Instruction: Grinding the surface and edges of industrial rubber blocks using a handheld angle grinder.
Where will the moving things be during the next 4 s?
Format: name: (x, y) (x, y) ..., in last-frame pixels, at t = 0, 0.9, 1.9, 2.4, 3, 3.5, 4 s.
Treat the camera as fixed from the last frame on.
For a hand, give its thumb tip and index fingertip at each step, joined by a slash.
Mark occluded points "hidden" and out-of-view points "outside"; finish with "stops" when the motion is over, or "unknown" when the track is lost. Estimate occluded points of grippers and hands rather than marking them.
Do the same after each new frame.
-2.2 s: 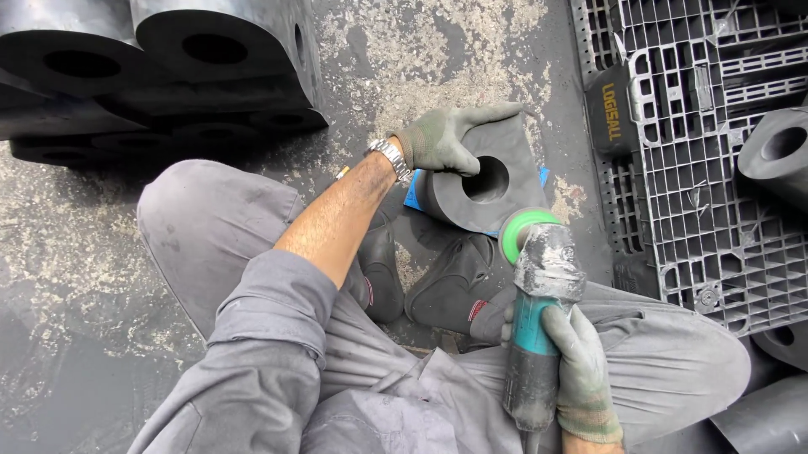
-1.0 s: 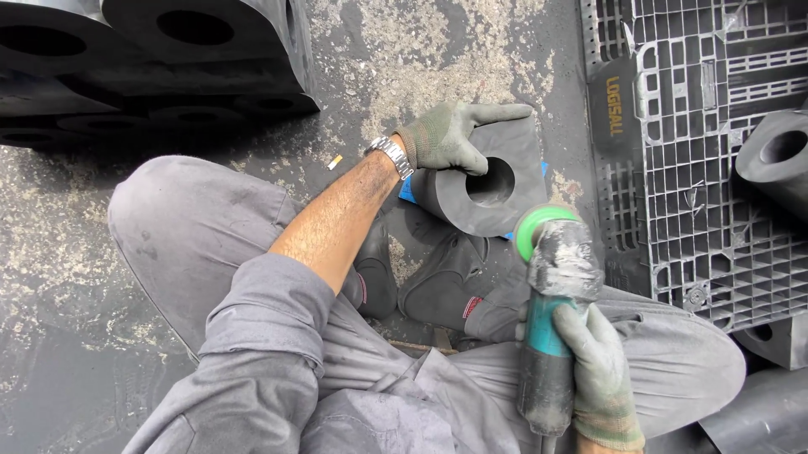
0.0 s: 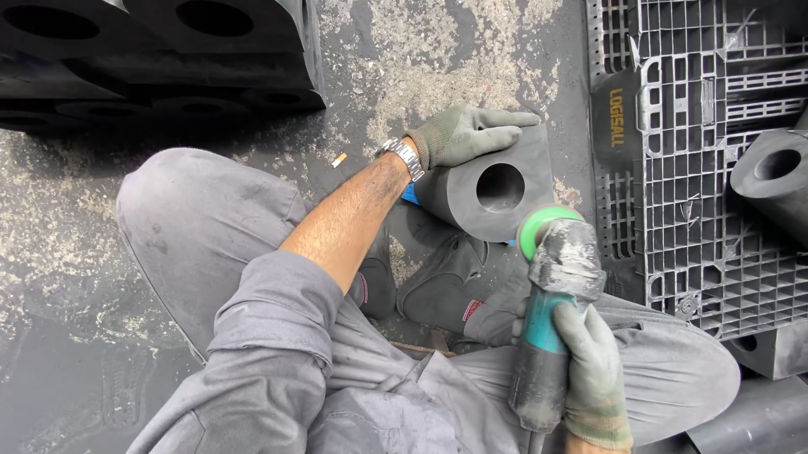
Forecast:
teal angle grinder with green disc: (553, 309) (549, 303) (586, 328) (554, 323) (533, 309) (534, 319) (538, 322)
black D-shaped rubber block with hole: (492, 184) (490, 185) (504, 196) (497, 189) stops
left hand: (512, 141)/(531, 124) (512, 138)/(532, 122) (498, 183)/(492, 128) (490, 176)/(523, 134) (496, 173)/(523, 130) (509, 153)/(520, 131) (507, 143)/(520, 130)
right hand: (565, 304)/(540, 297) (564, 296)/(537, 290) (607, 333)/(570, 317) (562, 319)/(540, 306) (538, 308)/(519, 300) (541, 319)/(521, 307) (550, 324)/(527, 310)

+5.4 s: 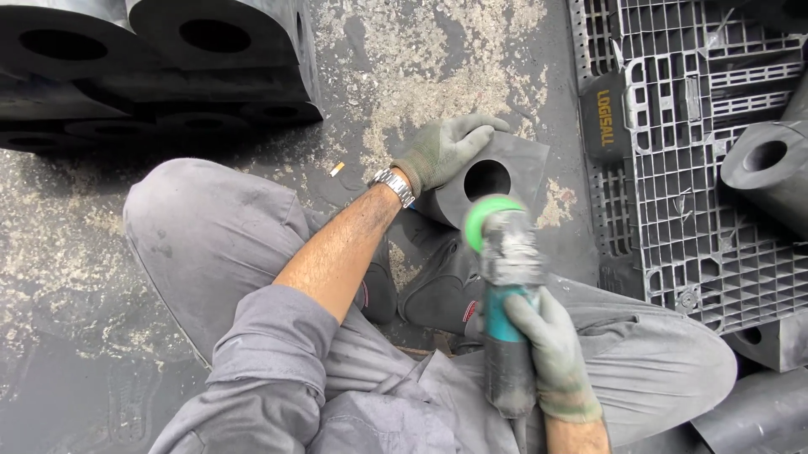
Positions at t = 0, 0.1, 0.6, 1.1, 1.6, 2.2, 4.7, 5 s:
teal angle grinder with green disc: (508, 298) (507, 302) (521, 297) (545, 309) (509, 292) (501, 281) hidden (464, 268)
black D-shaped rubber block with hole: (486, 180) (486, 182) (483, 182) (485, 187) (482, 185) (481, 179) (452, 202) (450, 213)
left hand: (487, 134)/(502, 130) (486, 134)/(501, 129) (487, 134)/(503, 129) (484, 137)/(500, 133) (467, 149)/(492, 137) (447, 120)/(477, 127) (390, 178)/(393, 165) (415, 223)/(378, 189)
right hand: (514, 298)/(495, 291) (512, 300)/(494, 291) (528, 295)/(506, 290) (554, 304)/(530, 297) (517, 286)/(496, 281) (510, 275)/(488, 274) unknown

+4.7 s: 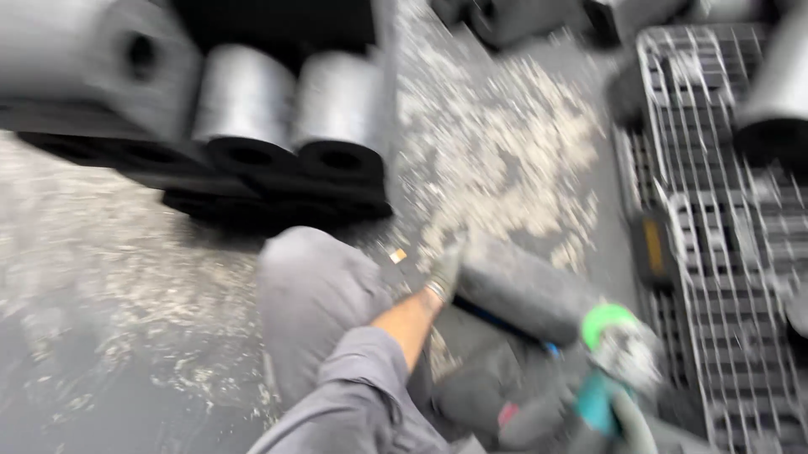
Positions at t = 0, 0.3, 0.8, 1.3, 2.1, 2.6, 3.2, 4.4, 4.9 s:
teal angle grinder with green disc: hidden (538, 352) (506, 294) (505, 289) (526, 295) (553, 304) (580, 314) outside outside
black D-shaped rubber block with hole: (524, 288) (523, 297) (546, 308) (547, 307) (555, 300) (561, 292) (546, 288) (544, 297) (524, 290)
left hand: (472, 251)/(477, 241) (489, 298)/(462, 259) (482, 292)/(476, 273) (488, 297)/(472, 268) (511, 297)/(490, 272) (525, 299)/(500, 266) (516, 298)/(491, 262) (516, 260)/(494, 270) (504, 242)/(477, 237)

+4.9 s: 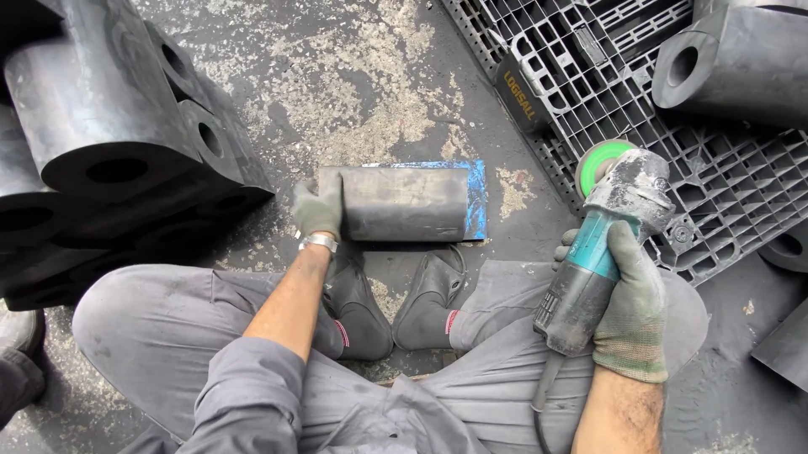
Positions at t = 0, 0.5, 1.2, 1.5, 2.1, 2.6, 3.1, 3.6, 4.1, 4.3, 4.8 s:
teal angle grinder with green disc: (601, 242) (613, 236) (614, 239) (612, 246) (602, 249) (447, 239) (376, 200) (422, 190) (410, 194) (472, 179) (462, 186)
black D-shaped rubber block with hole: (396, 204) (391, 202) (323, 193) (296, 190) (433, 185) (435, 193) (457, 181) (449, 178) (444, 179) (431, 183) (430, 183)
left hand: (343, 176)/(326, 187) (464, 227)/(457, 227) (373, 221)/(336, 198) (330, 197)/(288, 193) (395, 183)/(379, 192) (401, 207)/(389, 197) (387, 197)/(396, 194) (415, 218)/(381, 196) (409, 215)/(381, 194) (411, 217)/(379, 191) (407, 218)/(374, 191)
right hand: (624, 226)/(593, 219) (646, 221)/(599, 216) (641, 222)/(601, 217) (638, 221)/(598, 214) (627, 227)/(588, 226) (443, 215)/(437, 225) (366, 186)/(370, 199) (417, 170)/(415, 185) (412, 171)/(409, 183) (469, 157)/(458, 169) (464, 162)/(452, 173)

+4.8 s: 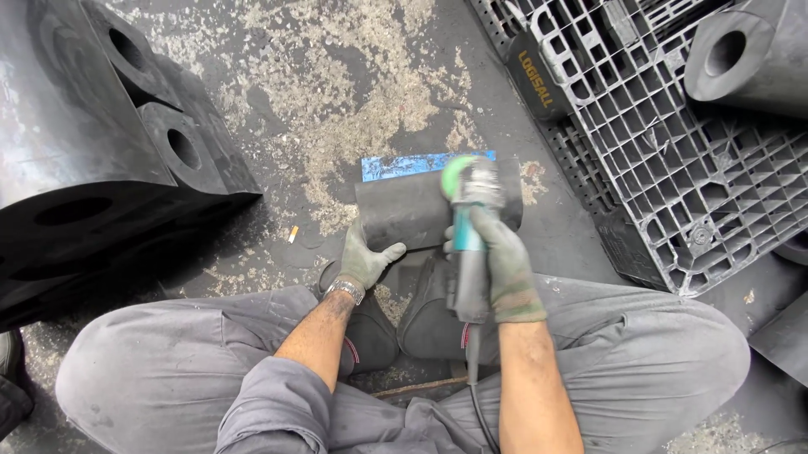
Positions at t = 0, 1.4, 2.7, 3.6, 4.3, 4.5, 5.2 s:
teal angle grinder with green disc: (472, 231) (658, 322) (558, 364) (506, 362) (492, 370) (474, 359) (479, 361)
black D-shaped rubber block with hole: (432, 207) (487, 232) (455, 216) stops
left hand: (406, 247)/(368, 211) (457, 281)/(479, 249) (467, 200)/(461, 150) (452, 169)/(472, 154) (443, 164)/(466, 151) stops
right hand: (478, 208)/(461, 212) (716, 326)/(640, 290) (581, 359)/(542, 338) (502, 356)/(490, 345) (485, 365)/(476, 350) (466, 355)/(464, 344) (467, 350)/(469, 339)

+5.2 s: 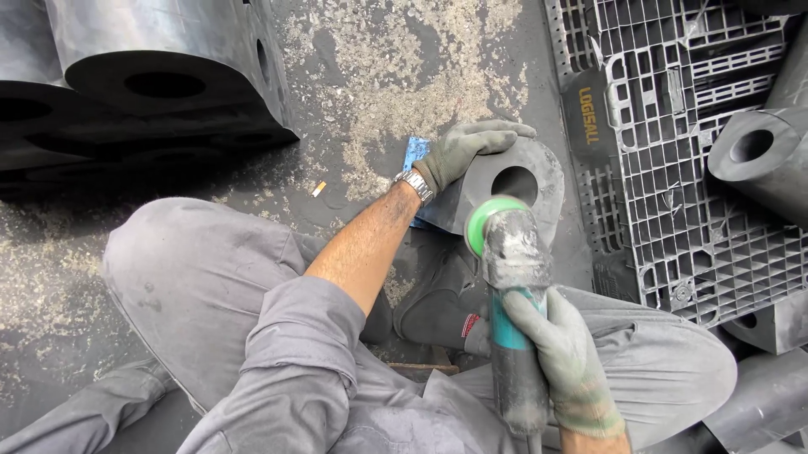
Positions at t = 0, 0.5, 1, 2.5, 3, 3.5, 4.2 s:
teal angle grinder with green disc: (516, 309) (505, 274) (522, 290) (530, 319) (523, 302) (520, 289) (541, 289)
right hand: (515, 293)/(503, 293) (505, 269)/(493, 271) (521, 276)/(503, 278) (531, 307)/(516, 302) (526, 295)/(512, 293) (522, 281)/(512, 283) (541, 276)/(524, 274)

